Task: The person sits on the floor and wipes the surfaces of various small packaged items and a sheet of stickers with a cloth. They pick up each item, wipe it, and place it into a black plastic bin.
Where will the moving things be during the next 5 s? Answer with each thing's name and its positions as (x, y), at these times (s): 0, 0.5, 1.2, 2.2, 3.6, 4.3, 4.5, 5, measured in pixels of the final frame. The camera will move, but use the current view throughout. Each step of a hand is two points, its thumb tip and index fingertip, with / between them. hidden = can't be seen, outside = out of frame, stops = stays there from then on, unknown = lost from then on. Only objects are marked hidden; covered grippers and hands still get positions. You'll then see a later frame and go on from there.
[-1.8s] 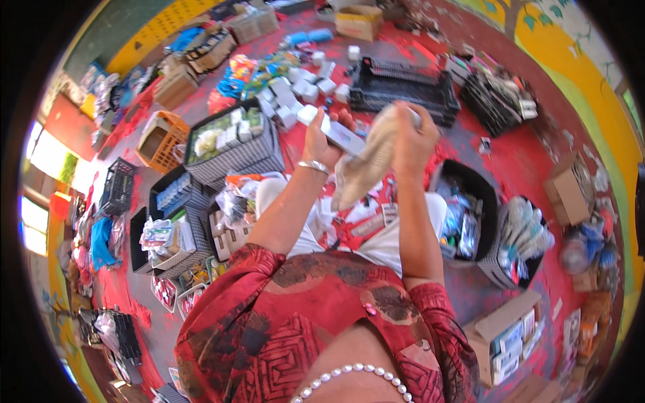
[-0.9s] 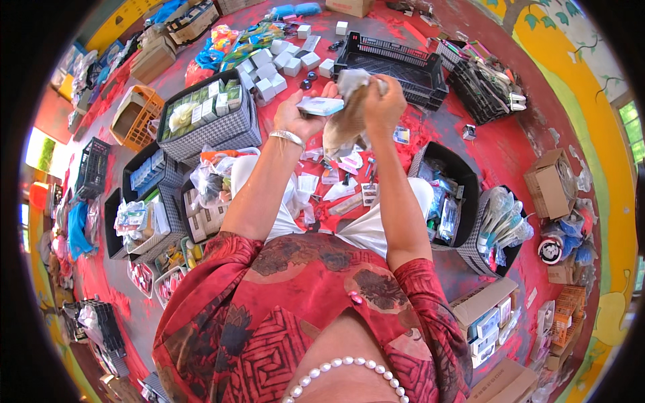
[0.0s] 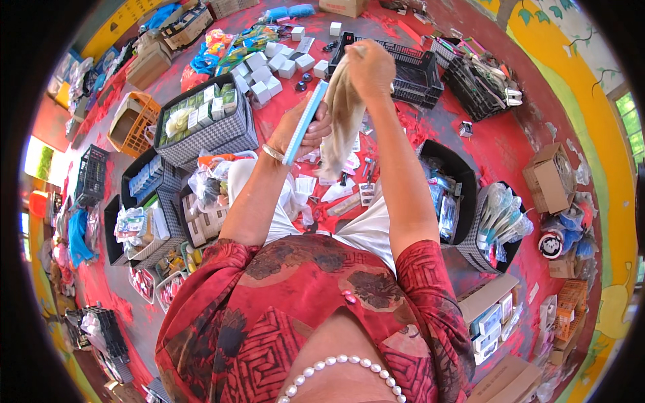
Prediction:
beige wiping cloth: (342, 116) (321, 167) hidden (314, 145) (332, 157) (338, 142) (331, 139) (330, 140)
flat white and light-blue box: (305, 123) (293, 110) (342, 83) (444, 193) (444, 184) hidden hidden hidden
left hand: (311, 90)/(320, 114) (285, 85)/(306, 86) (331, 66)/(336, 74) (302, 110)/(308, 119) (320, 120)/(323, 130) (323, 118)/(330, 127) (324, 120)/(329, 125) (326, 135)/(324, 131)
right hand: (352, 48)/(358, 48) (320, 90)/(314, 95) (345, 111)/(358, 98) (447, 194)/(446, 196) (436, 182)/(436, 185) (413, 137)/(411, 136) (339, 148)/(329, 138) (349, 138)/(349, 136)

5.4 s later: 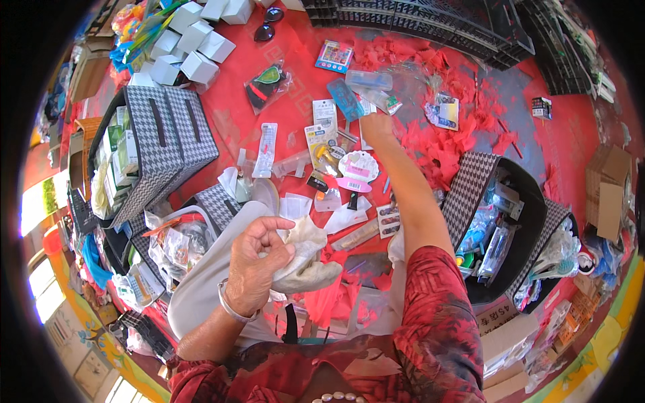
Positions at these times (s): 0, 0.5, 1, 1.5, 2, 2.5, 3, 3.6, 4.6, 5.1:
beige wiping cloth: (303, 258) (304, 255) (315, 275) (263, 288) (296, 293) (397, 302) (410, 219) (386, 256) (387, 246) (340, 272)
blue cartoon pencil case: (345, 100) (344, 98) (333, 93) (237, 256) (173, 230) (276, 209) (332, 315) (236, 232) (266, 250) (303, 312)
left hand: (293, 249)/(291, 226) (295, 250)/(293, 229) (286, 222)/(301, 205) (199, 220)/(253, 208) (130, 213)/(180, 211) (247, 183)/(292, 187) (318, 267)/(360, 281) (176, 196)/(224, 189) (218, 207)/(279, 208) (300, 282)/(335, 241)
right hand: (365, 122)/(367, 120) (350, 118)/(361, 108) (376, 112)/(358, 111) (251, 324)/(279, 248) (295, 294)/(309, 244) (407, 319)/(420, 270) (453, 191)/(463, 171) (486, 213)/(475, 181) (465, 222)/(469, 188) (351, 233)/(369, 202)

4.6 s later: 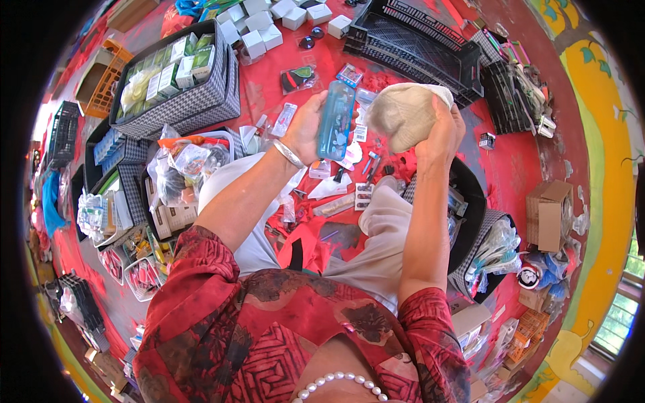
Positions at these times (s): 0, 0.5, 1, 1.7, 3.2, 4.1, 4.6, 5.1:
beige wiping cloth: (405, 115) (377, 135) (378, 115) (361, 95) (374, 123) (384, 144) (399, 114) (363, 126)
blue cartoon pencil case: (336, 121) (345, 164) (362, 146) (339, 126) (325, 112) (324, 107) (357, 163) (336, 113)
left hand: (324, 88)/(353, 102) (361, 128)/(373, 126) (361, 171)/(372, 148) (338, 90)/(356, 91) (308, 76)/(325, 80) (315, 71)/(345, 81) (375, 131)/(385, 146) (321, 75)/(339, 89)
right hand: (434, 96)/(433, 91) (394, 104)/(401, 96) (389, 116)/(388, 103) (353, 102)/(361, 88) (376, 113)/(380, 103) (405, 118)/(400, 113) (401, 106)/(403, 101) (363, 116)/(361, 110)

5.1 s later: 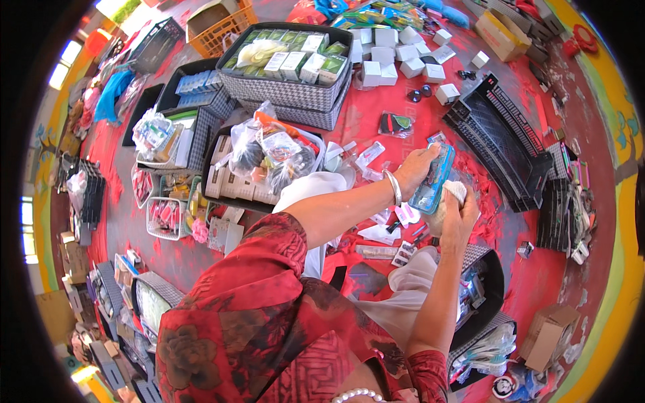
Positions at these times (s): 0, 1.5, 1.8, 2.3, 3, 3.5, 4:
beige wiping cloth: (450, 199) (473, 207) (450, 182) (476, 197) (449, 180) (405, 212) (456, 218)
blue cartoon pencil case: (433, 178) (436, 206) (422, 210) (431, 208) (426, 195) (426, 159) (423, 155)
left hand: (436, 141)/(444, 160) (449, 180)/(456, 198) (438, 171)/(447, 187) (451, 178)/(454, 196) (442, 156)/(450, 171) (425, 125)/(444, 144) (429, 130)/(447, 143)
right hand: (453, 192)/(453, 186) (485, 199)/(488, 197) (449, 187)/(453, 184) (478, 195)/(482, 189) (444, 184)/(453, 178) (407, 216)/(410, 209) (482, 205)/(478, 200)

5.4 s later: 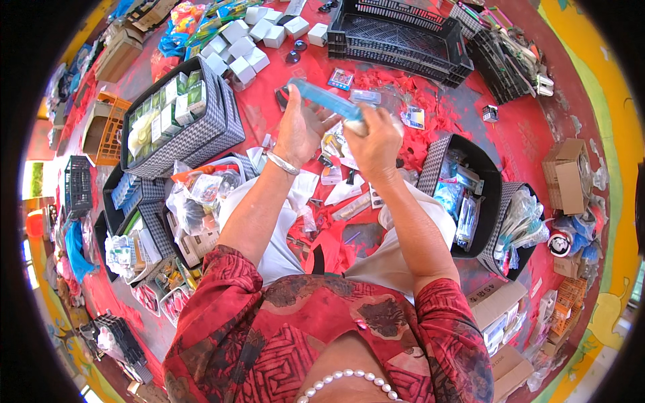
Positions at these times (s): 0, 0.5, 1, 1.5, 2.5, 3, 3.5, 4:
beige wiping cloth: (357, 127) (348, 154) (353, 172) (411, 114) (374, 114) (355, 115) (341, 125) (348, 131)
blue cartoon pencil case: (326, 100) (312, 109) (322, 121) (332, 135) (331, 129) (490, 153) (452, 227) (431, 221)
left hand: (288, 84)/(321, 84) (278, 87)/(318, 84) (325, 107)/(342, 108) (323, 98)/(353, 115) (315, 86)/(333, 93) (335, 95)/(352, 101) (325, 103)/(338, 106) (331, 111)/(341, 115)
right hand: (348, 126)/(356, 107) (379, 104)/(381, 99) (347, 99)/(351, 90) (370, 91)/(371, 89) (346, 123)/(351, 98) (513, 168)/(511, 161) (469, 232)/(470, 233) (444, 224)/(448, 226)

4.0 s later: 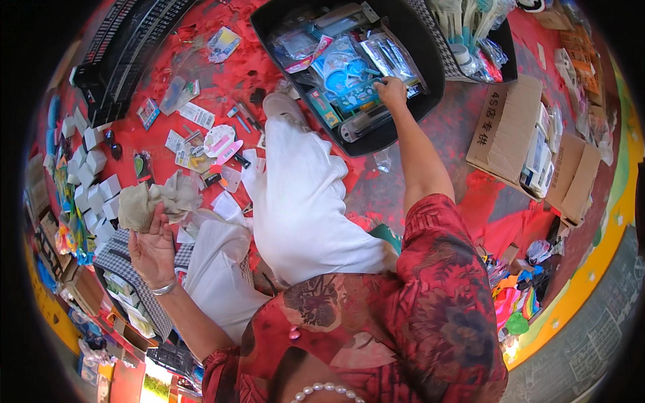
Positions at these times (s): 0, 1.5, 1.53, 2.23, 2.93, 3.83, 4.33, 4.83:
beige wiping cloth: (159, 200) (167, 201) (167, 201) (126, 222) (134, 257) (117, 264) (122, 251) (120, 251)
blue cartoon pencil case: (359, 96) (292, 65) (293, 65) hidden hidden hidden hidden hidden
white sheet with three dark stickers: (264, 146) (264, 146) (264, 146) (264, 146) (264, 146) (264, 146) (250, 155) (189, 129)
left hand: (131, 232)/(142, 203) (140, 229)/(154, 204) (140, 229)/(154, 204) (112, 243)/(122, 222) (101, 261)/(115, 255) (104, 286)/(109, 268) (115, 273)/(119, 258) (113, 270)/(119, 253)
right hand: (374, 85)/(382, 81) (300, 77)/(316, 75) (301, 79)/(317, 74) (260, 32)/(281, 27) (114, 297)/(103, 287) (153, 167)/(164, 155) (250, 147)/(243, 138) (186, 118)/(191, 115)

